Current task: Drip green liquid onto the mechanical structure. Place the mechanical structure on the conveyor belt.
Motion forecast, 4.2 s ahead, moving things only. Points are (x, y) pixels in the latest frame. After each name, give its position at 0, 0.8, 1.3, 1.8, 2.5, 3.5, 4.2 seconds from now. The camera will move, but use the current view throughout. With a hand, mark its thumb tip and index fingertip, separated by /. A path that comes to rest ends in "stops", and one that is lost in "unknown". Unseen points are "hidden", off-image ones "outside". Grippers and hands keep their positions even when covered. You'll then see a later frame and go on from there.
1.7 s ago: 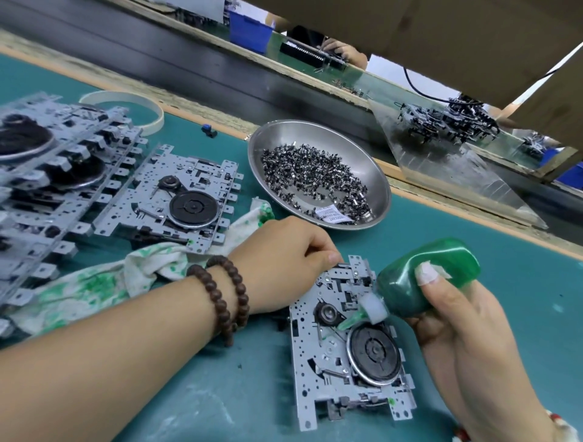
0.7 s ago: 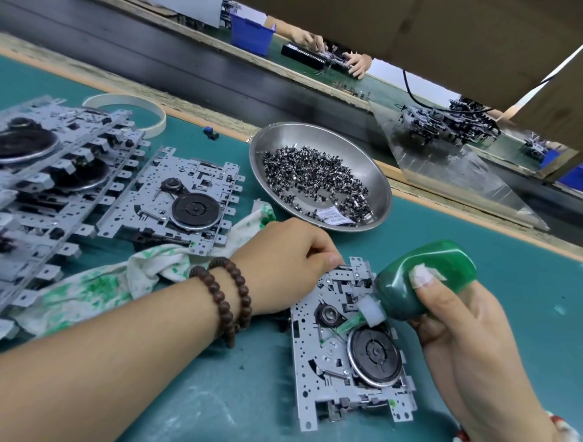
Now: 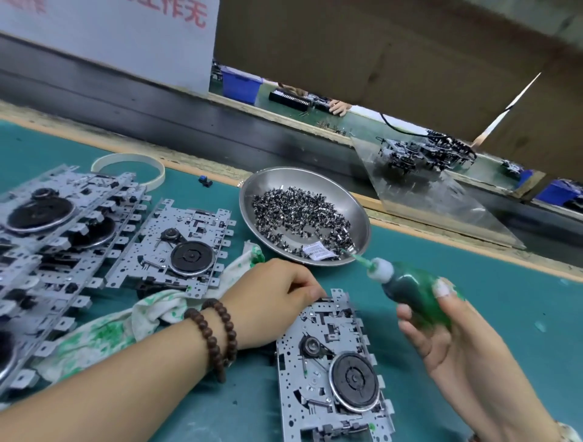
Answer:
green squeeze bottle: (412, 289) hidden hidden hidden hidden (418, 318) (418, 318)
metal cassette mechanism with black flywheel: (332, 372) (362, 273) (440, 209) (439, 191) (419, 171) stops
metal cassette mechanism with black flywheel: (175, 250) (175, 250) hidden hidden hidden (197, 247) (204, 248)
left hand: (324, 284)/(330, 300) (343, 235)/(358, 252) (412, 161)/(420, 177) (411, 160)/(404, 175) (391, 174)/(379, 159) (179, 324)/(231, 213) (192, 287)/(246, 183)

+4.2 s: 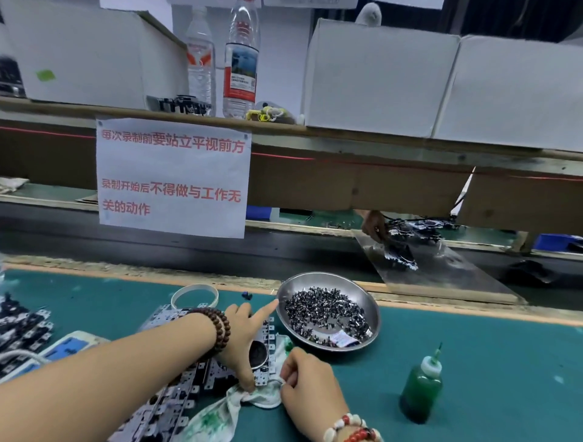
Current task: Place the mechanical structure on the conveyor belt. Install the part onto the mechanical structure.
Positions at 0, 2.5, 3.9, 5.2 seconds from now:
metal cassette mechanism with black flywheel: (251, 351) (335, 385) (338, 412) (344, 409)
small metal part: hidden hidden (335, 325) (341, 353)
left hand: (252, 385)/(278, 294) (348, 421)/(371, 335) outside/(344, 338) (362, 384)/(358, 356)
right hand: (291, 376)/(281, 374) (321, 318)/(311, 324) (335, 319)/(334, 320) (336, 353)/(341, 355)

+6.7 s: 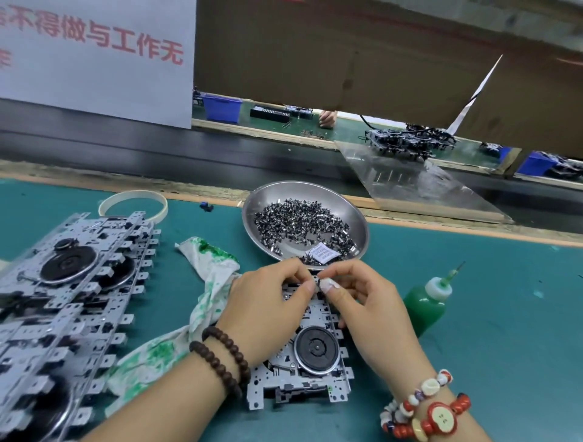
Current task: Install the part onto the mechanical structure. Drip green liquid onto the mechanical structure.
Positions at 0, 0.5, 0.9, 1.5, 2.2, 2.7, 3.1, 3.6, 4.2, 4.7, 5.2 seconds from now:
left hand: (318, 276)/(316, 292) (313, 276)/(313, 293) (316, 275)/(317, 289) (317, 279)/(318, 290) (315, 283)/(318, 293) (315, 285)/(319, 296) (316, 283)/(320, 294) (314, 282)/(319, 293) (306, 290)/(327, 289) (305, 281)/(326, 280) (270, 263)/(276, 267)
right hand: (317, 282)/(315, 282) (312, 291)/(313, 286) (319, 287)/(321, 289) (318, 294)/(321, 300) (316, 291)/(315, 294) (318, 296)/(314, 291) (315, 296)/(313, 290) (318, 295)/(314, 289) (318, 294)/(319, 282) (349, 277)/(342, 261) (386, 310)/(401, 295)

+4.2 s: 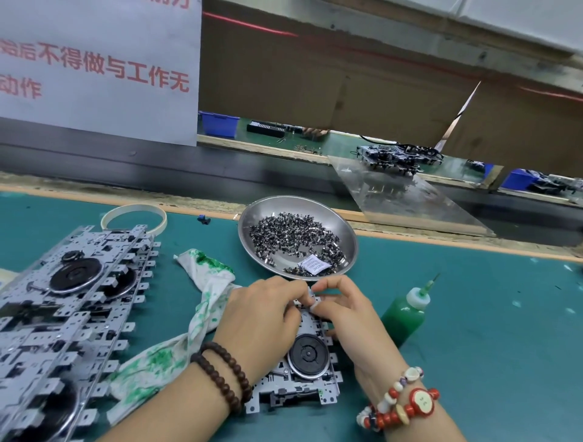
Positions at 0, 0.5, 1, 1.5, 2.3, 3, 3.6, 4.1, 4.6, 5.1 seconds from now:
green squeeze bottle: (404, 317) (404, 317) (403, 317) (407, 282) (403, 306) (396, 307) (396, 307) (397, 307) (403, 310) (372, 328)
metal cassette mechanism with black flywheel: (294, 353) (293, 354) (292, 346) (314, 388) (321, 377) stops
left hand: (297, 300)/(317, 299) (296, 291)/(315, 290) (264, 274)/(270, 278) (306, 307)/(292, 332) (298, 300)/(285, 329) (298, 301)/(278, 330) (300, 301)/(282, 331) (300, 301)/(278, 329) (301, 289)/(291, 315) (307, 292)/(297, 319)
right hand: (309, 303)/(309, 292) (336, 288)/(330, 273) (372, 319)/(386, 305) (413, 281)/(409, 279) (401, 292)/(394, 295) (388, 290)/(391, 295) (392, 290)/(389, 297) (393, 289)/(393, 299) (398, 290)/(399, 304) (369, 317)/(366, 321)

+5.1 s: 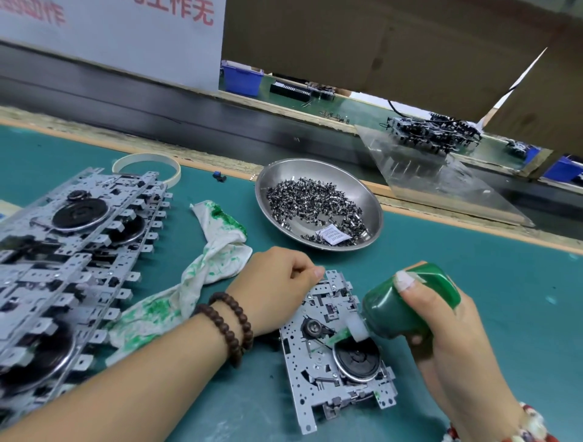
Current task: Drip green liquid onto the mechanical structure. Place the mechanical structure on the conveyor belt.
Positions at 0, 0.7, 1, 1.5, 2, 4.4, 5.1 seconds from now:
green squeeze bottle: (404, 305) (399, 306) (400, 305) (412, 304) (428, 279) hidden (478, 287)
metal cassette mechanism with black flywheel: (335, 351) (335, 350) (334, 351) (323, 325) (335, 291) (416, 148) hidden
left hand: (325, 262)/(312, 288) (325, 260)/(315, 284) (324, 259)/(314, 284) (323, 259)/(313, 286) (328, 226)/(325, 249) (388, 149)/(375, 139) (251, 149)/(270, 145)
right hand: (406, 292)/(393, 298) (391, 289)/(388, 300) (389, 292)/(388, 299) (437, 265)/(386, 286) (388, 286)/(418, 260) (440, 158)/(448, 144) (399, 167)/(381, 172)

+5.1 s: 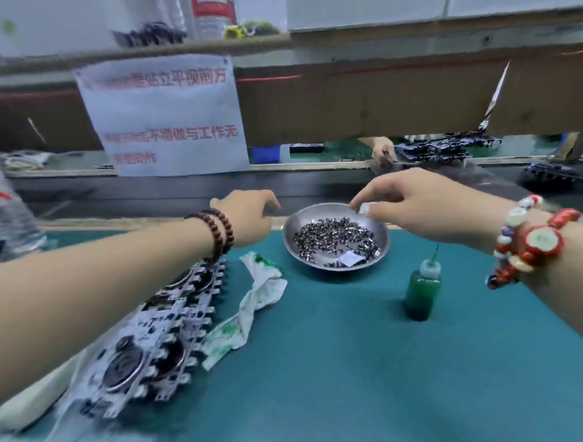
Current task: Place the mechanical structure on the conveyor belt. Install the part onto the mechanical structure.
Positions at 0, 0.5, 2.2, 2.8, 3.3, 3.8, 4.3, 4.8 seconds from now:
metal cassette mechanism with black flywheel: (178, 281) (186, 278) (316, 314) (332, 316) (328, 318) (325, 321) (322, 326) (322, 328)
small metal part: hidden hidden hidden hidden (330, 249) (333, 247) (340, 280) (335, 278)
left hand: (268, 213)/(281, 206) (222, 280)/(194, 243) (350, 311)/(313, 265) (353, 301)/(321, 273) (351, 302)/(320, 271) (350, 305)/(325, 272) (331, 271)/(323, 273) (327, 268)/(329, 275)
right hand: (354, 205)/(344, 211) (315, 253)/(313, 250) unknown

